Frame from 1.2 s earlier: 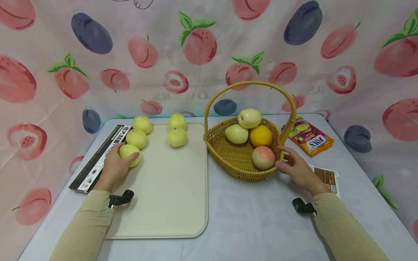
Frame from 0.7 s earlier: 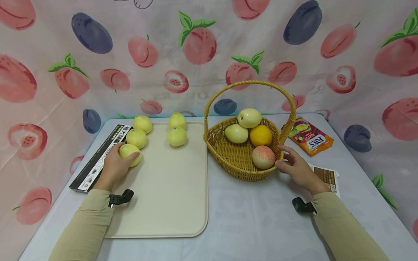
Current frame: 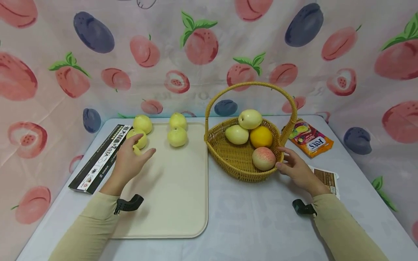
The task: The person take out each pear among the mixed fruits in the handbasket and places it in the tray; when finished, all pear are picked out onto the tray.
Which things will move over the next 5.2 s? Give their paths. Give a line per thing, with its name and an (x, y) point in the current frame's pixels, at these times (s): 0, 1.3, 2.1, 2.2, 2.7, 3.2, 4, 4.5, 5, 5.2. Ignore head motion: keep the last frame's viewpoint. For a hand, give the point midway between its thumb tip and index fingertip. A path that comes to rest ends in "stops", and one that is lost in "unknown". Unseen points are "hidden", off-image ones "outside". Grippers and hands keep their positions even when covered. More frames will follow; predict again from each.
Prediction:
left hand: (149, 141) (231, 149) (246, 130) (247, 128) (244, 125) (245, 126) (247, 127) (250, 120) (253, 117) (253, 117)

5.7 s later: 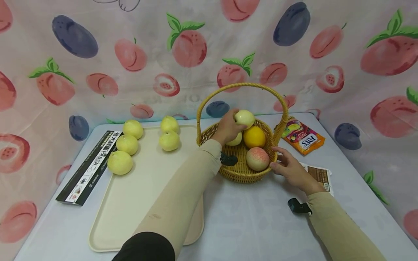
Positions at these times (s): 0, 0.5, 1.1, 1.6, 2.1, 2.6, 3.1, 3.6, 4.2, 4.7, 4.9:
pale yellow pear: (244, 120) (243, 122) (244, 125) (242, 126) (240, 124) (238, 131) (235, 133) (228, 141) (210, 153) (193, 159) (188, 163)
left hand: (244, 117) (245, 119) (245, 123) (245, 121) (238, 119) (238, 124) (236, 130) (229, 137) (211, 149) (197, 158) (192, 161)

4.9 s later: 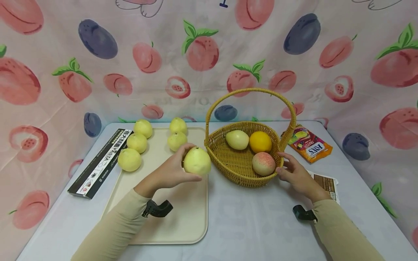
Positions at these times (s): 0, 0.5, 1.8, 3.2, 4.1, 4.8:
pale yellow pear: (197, 162) (181, 161) (174, 159) (177, 157) stops
left hand: (200, 161) (187, 159) (176, 156) (181, 154) stops

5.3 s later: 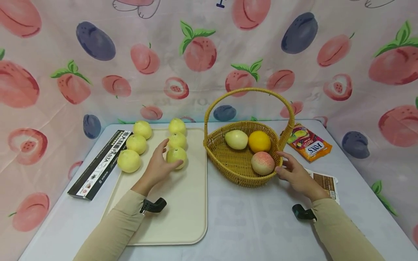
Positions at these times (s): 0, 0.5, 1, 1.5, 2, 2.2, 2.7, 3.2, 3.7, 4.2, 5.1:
left hand: (177, 149) (187, 146) (212, 151) (232, 155) (239, 149) (240, 145) (238, 137) (236, 133) (238, 134) (240, 136) (242, 137)

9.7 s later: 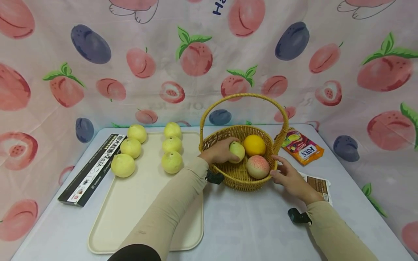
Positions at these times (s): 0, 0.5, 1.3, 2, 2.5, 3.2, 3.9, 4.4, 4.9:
pale yellow pear: (236, 152) (237, 148) (225, 161) (176, 173) (141, 175) (121, 184) (118, 186) (114, 187) (120, 189)
left hand: (241, 149) (242, 145) (230, 158) (181, 172) (146, 172) (126, 179) (123, 181) (119, 182) (125, 185)

